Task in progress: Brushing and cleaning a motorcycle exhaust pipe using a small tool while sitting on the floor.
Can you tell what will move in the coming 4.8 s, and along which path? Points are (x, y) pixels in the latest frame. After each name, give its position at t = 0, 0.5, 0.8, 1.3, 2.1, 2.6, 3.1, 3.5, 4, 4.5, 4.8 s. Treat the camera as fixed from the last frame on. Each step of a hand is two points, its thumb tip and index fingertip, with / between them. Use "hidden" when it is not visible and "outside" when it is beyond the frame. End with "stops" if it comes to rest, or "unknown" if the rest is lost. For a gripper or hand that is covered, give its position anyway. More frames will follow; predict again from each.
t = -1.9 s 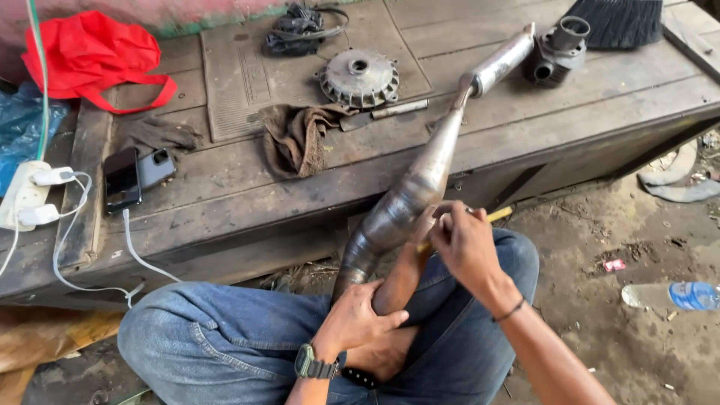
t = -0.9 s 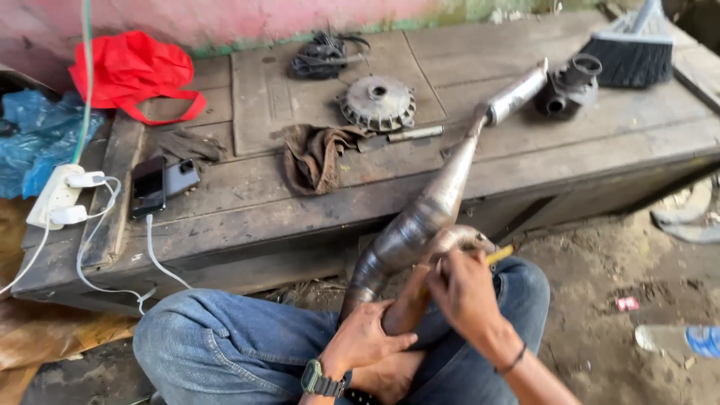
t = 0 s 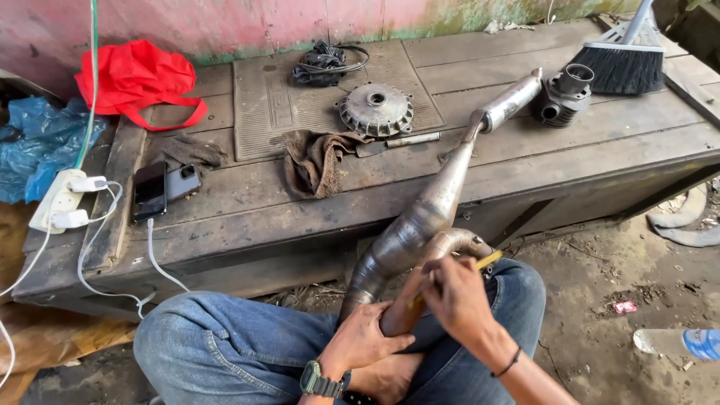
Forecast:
metal motorcycle exhaust pipe: (425, 219) (423, 221) (423, 221) (420, 222) (414, 225) (412, 230) (418, 223) (412, 231) (411, 234) (421, 231) (423, 229)
small yellow brush: (461, 273) (475, 266) (469, 269) (471, 240) (463, 237) (453, 236) (434, 253) (464, 237) (475, 249) (464, 266) (468, 259)
right hand: (424, 279)/(427, 274) (442, 260)/(456, 273) (434, 276)/(443, 280) (433, 259)/(435, 246) (429, 243)/(430, 234) (416, 251)/(421, 235) (400, 266)/(405, 255) (430, 242)/(436, 235) (439, 252)/(446, 247) (435, 268)/(441, 263) (442, 259)/(447, 253)

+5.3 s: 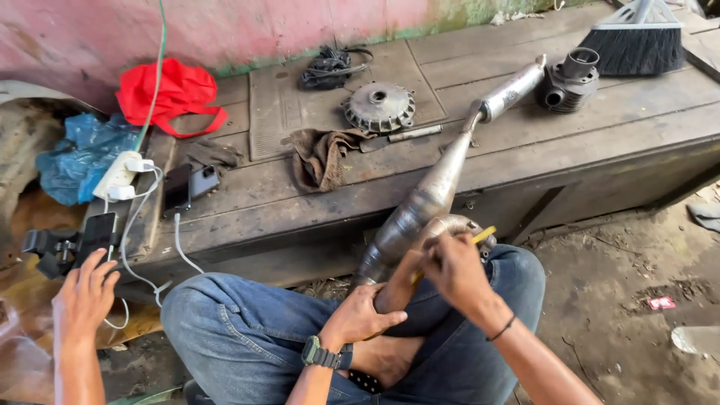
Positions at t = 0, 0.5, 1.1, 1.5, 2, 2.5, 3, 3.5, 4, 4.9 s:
small yellow brush: (456, 252) (452, 253) (451, 233) (441, 252) (445, 251) (455, 262) (450, 263) (454, 241) (459, 239) (455, 244)
right hand: (422, 259)/(426, 251) (418, 262)/(423, 250) (422, 232)/(425, 227) (410, 260)/(419, 252) (410, 262)/(421, 251) (425, 266)/(430, 259) (417, 265)/(420, 260) (418, 249)/(425, 244) (433, 236)/(439, 232) (418, 240)/(428, 239)

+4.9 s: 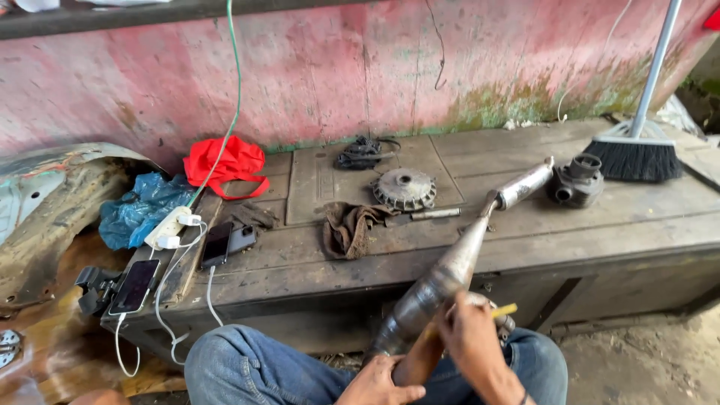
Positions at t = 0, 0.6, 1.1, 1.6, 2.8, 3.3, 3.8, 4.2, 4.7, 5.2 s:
small yellow brush: (476, 321) (472, 343) (471, 338) (478, 328) (470, 333) (475, 319) (476, 320) (473, 327) (463, 340) (470, 341)
right hand: (439, 313)/(449, 313) (440, 341)/(444, 339) (433, 333)/(439, 326) (440, 325)/(439, 313) (434, 336)/(440, 324) (441, 314)/(451, 314) (445, 316)/(449, 308) (437, 330)/(446, 326) (435, 344)/(440, 337) (443, 338)/(446, 339)

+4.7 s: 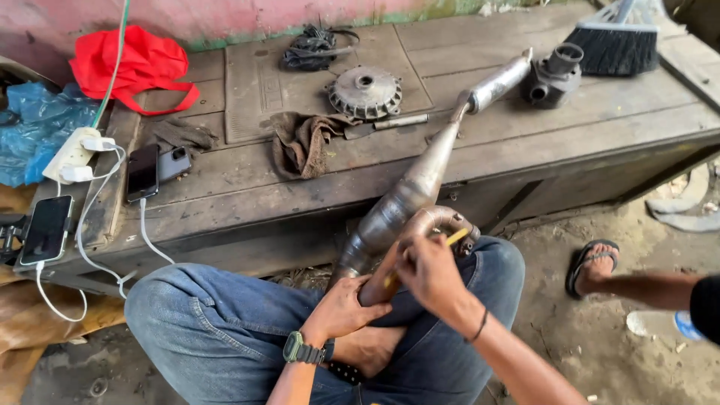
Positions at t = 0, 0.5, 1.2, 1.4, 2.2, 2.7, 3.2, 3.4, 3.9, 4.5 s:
metal motorcycle exhaust pipe: (405, 201) (408, 197) (406, 195) (405, 193) (399, 196) (389, 195) stops
small yellow brush: (428, 256) (434, 258) (457, 238) (459, 239) (436, 227) (413, 220) (414, 234) (423, 213) (435, 225) (431, 230)
right hand: (399, 263)/(404, 256) (407, 257)/(410, 259) (431, 236)/(439, 238) (439, 235)/(446, 238) (407, 241)/(412, 226) (389, 228)/(389, 226) (399, 247)/(391, 232) (394, 227)/(394, 225) (409, 233)/(414, 233) (411, 235)/(407, 235)

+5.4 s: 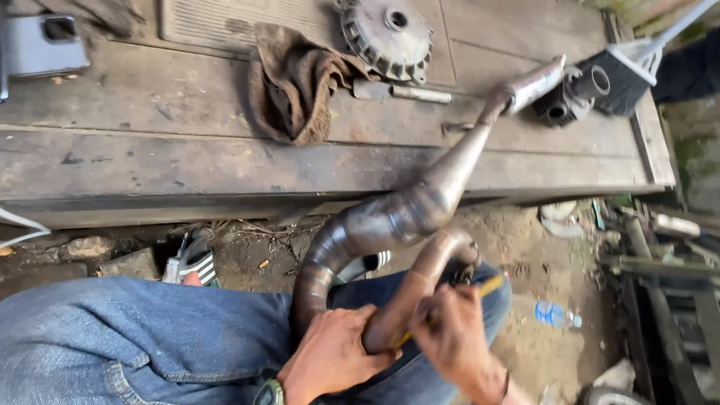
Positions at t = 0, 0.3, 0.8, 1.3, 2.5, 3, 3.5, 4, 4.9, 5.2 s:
metal motorcycle exhaust pipe: (412, 211) (416, 211) (420, 211) (416, 210) (415, 212) (419, 212) (425, 218) (432, 217) (423, 213) (439, 219)
small yellow brush: (452, 308) (457, 293) (468, 292) (433, 298) (477, 265) (478, 276) (454, 281) (500, 279) (518, 292) (521, 287)
left hand: (399, 354)/(373, 334) (400, 352)/(375, 321) (402, 355)/(379, 325) (403, 353)/(375, 330) (402, 356)/(377, 324) (399, 354)/(373, 320) (399, 356)/(373, 332) (411, 354)/(382, 337) (417, 340)/(376, 293) (441, 282)/(405, 291)
right hand: (416, 306)/(423, 316) (440, 277)/(453, 297) (427, 290)/(437, 290) (395, 302)/(400, 297) (438, 257)/(446, 257) (458, 264)/(466, 265) (440, 271)/(447, 278) (507, 270)/(524, 273) (530, 279)/(542, 287) (534, 277)/(536, 283)

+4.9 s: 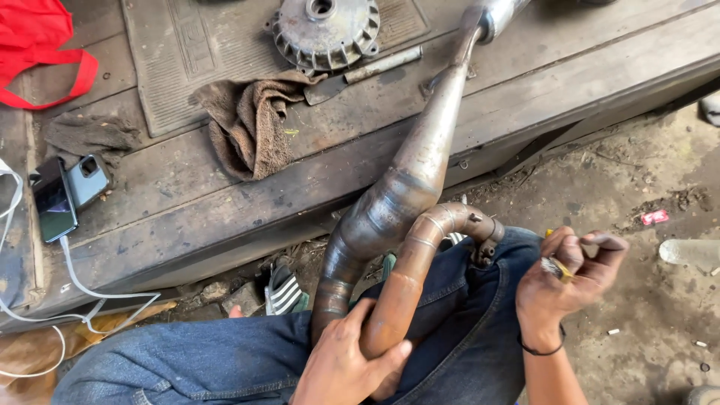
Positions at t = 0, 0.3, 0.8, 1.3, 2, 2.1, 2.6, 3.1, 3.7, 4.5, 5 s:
metal motorcycle exhaust pipe: (398, 200) (398, 206) (405, 219) (410, 226) (413, 213) (419, 220) (417, 227) (405, 229) (372, 236) (352, 239) (342, 247)
small yellow brush: (557, 261) (552, 256) (542, 250) (550, 314) (521, 334) (522, 333) (501, 333) (470, 343) (419, 315) (390, 284) (372, 304)
left hand: (409, 346)/(372, 298) (409, 279)/(392, 292) (403, 360)/(383, 312) (425, 270)/(419, 307) (443, 272)/(412, 252) (433, 265)/(425, 283) (408, 353)/(393, 306) (380, 305)/(398, 347) (385, 388)/(375, 345) (381, 383)/(366, 347) (378, 389)/(357, 365)
right hand: (573, 239)/(589, 248) (567, 238)/(573, 245) (569, 255)/(553, 235) (531, 309)/(526, 285) (526, 345)/(506, 312) (530, 342)/(508, 314) (502, 342)/(483, 307) (456, 349)/(447, 328) (407, 330)/(415, 326) (377, 294)/(387, 286) (375, 310)/(373, 315)

